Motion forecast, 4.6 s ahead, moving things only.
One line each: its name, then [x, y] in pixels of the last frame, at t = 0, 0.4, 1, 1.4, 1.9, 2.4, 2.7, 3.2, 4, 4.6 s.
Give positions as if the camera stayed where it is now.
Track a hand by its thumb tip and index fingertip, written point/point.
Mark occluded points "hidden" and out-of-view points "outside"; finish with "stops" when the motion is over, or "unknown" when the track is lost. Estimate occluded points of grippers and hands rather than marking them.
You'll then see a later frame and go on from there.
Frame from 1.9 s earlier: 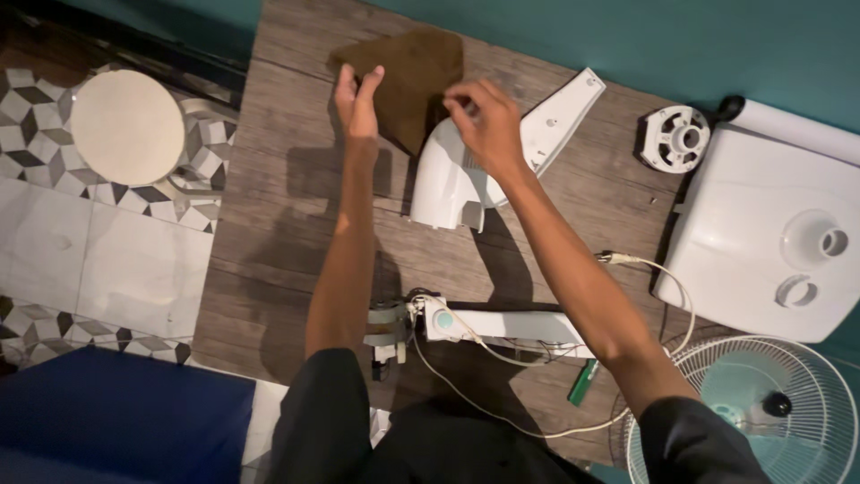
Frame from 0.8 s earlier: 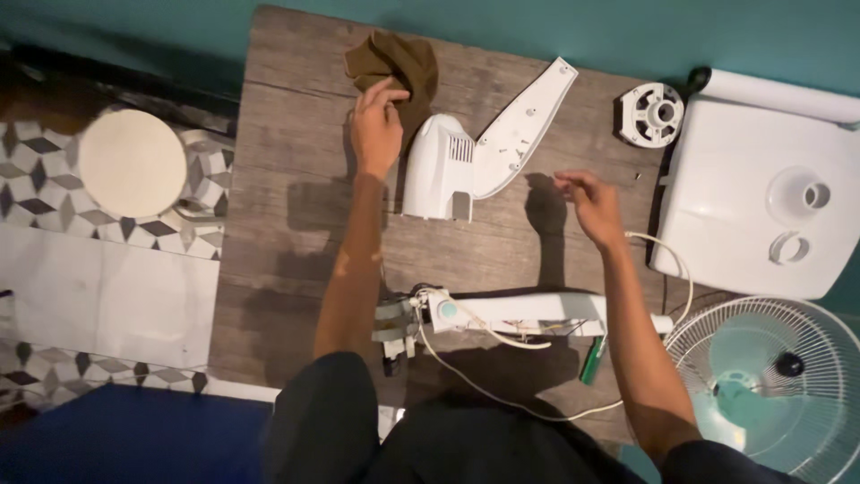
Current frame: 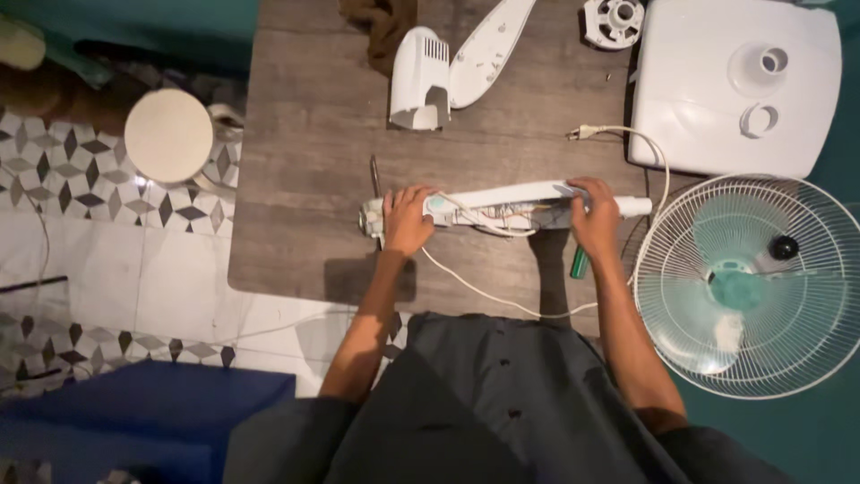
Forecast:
cream power cord with plug: [548, 316] [541, 314] [535, 333] [503, 250] stops
left hand: [428, 216]/[433, 188] [439, 230]/[444, 185] [441, 225]/[450, 196] [437, 222]/[445, 199] [435, 219]/[445, 199] [459, 231]/[502, 205] [464, 232]/[508, 202] [464, 231]/[500, 197] stops
right hand: [573, 194]/[569, 182] [507, 242]/[508, 224] [583, 207]/[579, 198] [637, 185]/[634, 180] [633, 191]/[623, 186] [637, 205]/[628, 211] [628, 212]/[622, 214] [612, 210]/[610, 207] [561, 244]/[560, 245] [550, 250]/[548, 258]

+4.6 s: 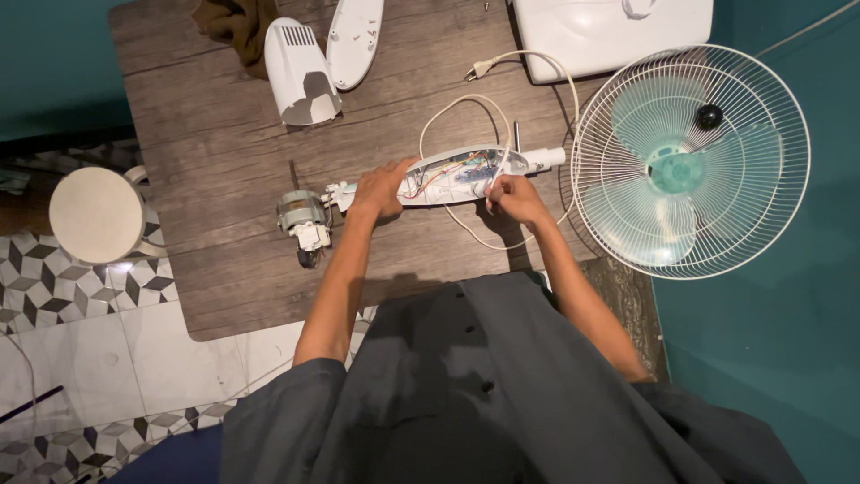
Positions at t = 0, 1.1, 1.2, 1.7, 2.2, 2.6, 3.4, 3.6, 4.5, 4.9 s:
white fan neck housing with motor: [433, 181] [430, 181] [431, 180] [426, 179] [421, 174] [425, 175] [426, 175] [428, 175] [425, 176] [417, 169]
left hand: [400, 200]/[417, 159] [402, 201]/[415, 159] [400, 201]/[414, 160] [397, 201]/[409, 161] [399, 199]/[413, 156] [399, 198]/[414, 155] [395, 202]/[386, 169] [393, 204]/[387, 170] [374, 199]/[378, 170] [370, 193]/[370, 168]
right hand: [488, 192]/[490, 199] [491, 212]/[486, 219] [489, 211]/[485, 219] [475, 191]/[488, 198] [523, 151]/[517, 123] [475, 175]/[473, 168] [470, 197]/[468, 189] [471, 198]/[465, 187] [463, 182]/[464, 177] [448, 149]/[455, 144]

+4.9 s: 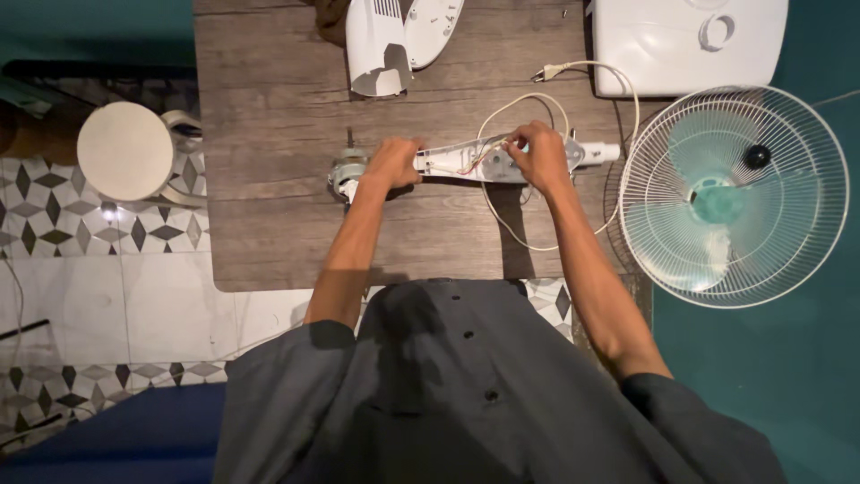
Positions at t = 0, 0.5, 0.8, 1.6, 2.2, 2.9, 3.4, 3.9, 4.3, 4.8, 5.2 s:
white fan neck housing with motor: [468, 161] [472, 142] [473, 145] [471, 147] [476, 139] [478, 143] [477, 136] [481, 139] [478, 140] [482, 129] [480, 143]
cream power cord with plug: [488, 199] [524, 75] [524, 75] [524, 75] [524, 75] [524, 75] [480, 182] [491, 186] stops
left hand: [417, 176]/[422, 152] [419, 175]/[420, 146] [420, 176]/[421, 145] [419, 177]/[419, 144] [439, 171]/[458, 137] [442, 173]/[458, 137] [442, 167]/[449, 145] [448, 162]/[442, 152] [439, 178]/[447, 153] [426, 165]/[434, 145] [420, 166]/[434, 146]
right hand: [506, 146]/[513, 143] [457, 145]/[460, 141] [456, 151]/[456, 148] [447, 162]/[449, 145] [447, 171]/[450, 150] [527, 188]/[544, 165] [535, 156]/[535, 151] [509, 149]/[512, 147] [512, 157]/[517, 152] [563, 135]/[566, 122] [558, 140]/[561, 106]

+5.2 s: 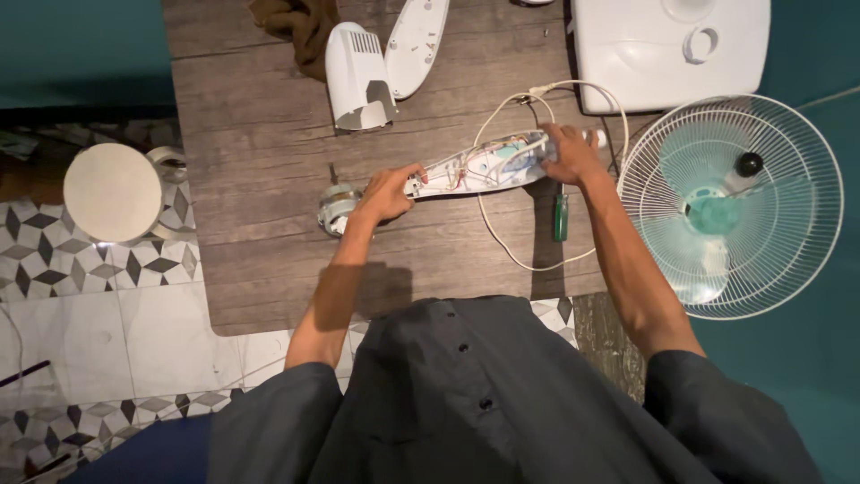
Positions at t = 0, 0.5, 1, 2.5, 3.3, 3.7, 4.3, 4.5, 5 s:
cream power cord with plug: [484, 212] [487, 213] [490, 216] [507, 229] [506, 228] [510, 229] [512, 229] [511, 223] [508, 223]
left hand: [409, 199]/[422, 178] [408, 204]/[433, 173] [435, 207]/[440, 162] [474, 198]/[465, 179] [483, 200]/[465, 183] [480, 199]/[463, 185] [477, 190]/[465, 177] [461, 175]/[461, 167] [448, 179]/[460, 172]
right hand: [545, 163]/[545, 129] [549, 147]/[547, 136] [551, 138]/[548, 119] [557, 159]/[566, 130] [553, 181]/[557, 167] [530, 201]/[528, 192] [508, 197]/[507, 191] [505, 187]/[505, 184] [499, 188]/[503, 177]

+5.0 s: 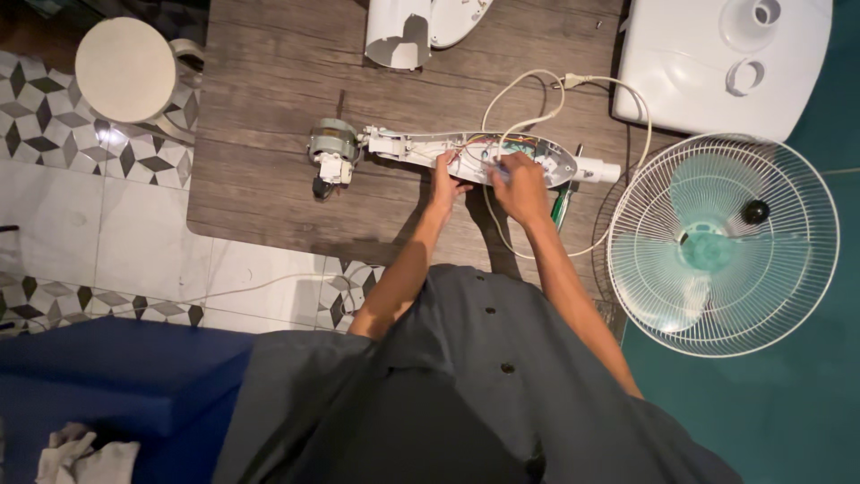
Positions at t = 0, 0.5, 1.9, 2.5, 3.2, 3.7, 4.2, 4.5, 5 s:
white fan neck housing with motor: [460, 155] [449, 168] [448, 181] [445, 171] [451, 164] [466, 144] stops
cream power cord with plug: [490, 208] [499, 227] [473, 74] stops
left hand: [448, 152]/[463, 151] [456, 167]/[443, 159] [466, 175]/[437, 175] [392, 155]/[370, 164] [404, 135]/[377, 142] [413, 128]/[386, 144] [413, 127]/[386, 143] [425, 128]/[382, 142] [427, 127]/[379, 139]
right hand: [492, 168]/[499, 160] [468, 159]/[466, 139] [422, 155]/[422, 150] [423, 151]/[423, 149] [425, 143]/[425, 139] [431, 131]/[432, 127] stops

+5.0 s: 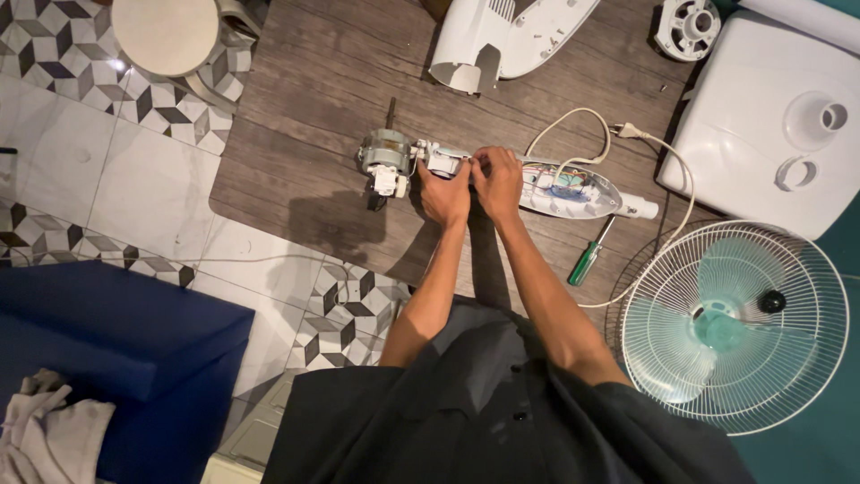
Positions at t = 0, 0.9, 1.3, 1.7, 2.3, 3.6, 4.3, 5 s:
cream power cord with plug: [575, 110] [575, 110] [575, 110] [575, 110] [511, 230] stops
left hand: [469, 158]/[417, 157] [440, 182]/[431, 170] [469, 181]/[466, 155] [469, 181]/[468, 158] [466, 177]/[466, 163] stops
right hand: [472, 161]/[477, 158] [472, 158]/[476, 156] [475, 160]/[480, 157] [486, 159]/[483, 154] [605, 145]/[597, 159] [605, 199]/[607, 194] [590, 184]/[597, 178] [596, 199]/[599, 197]

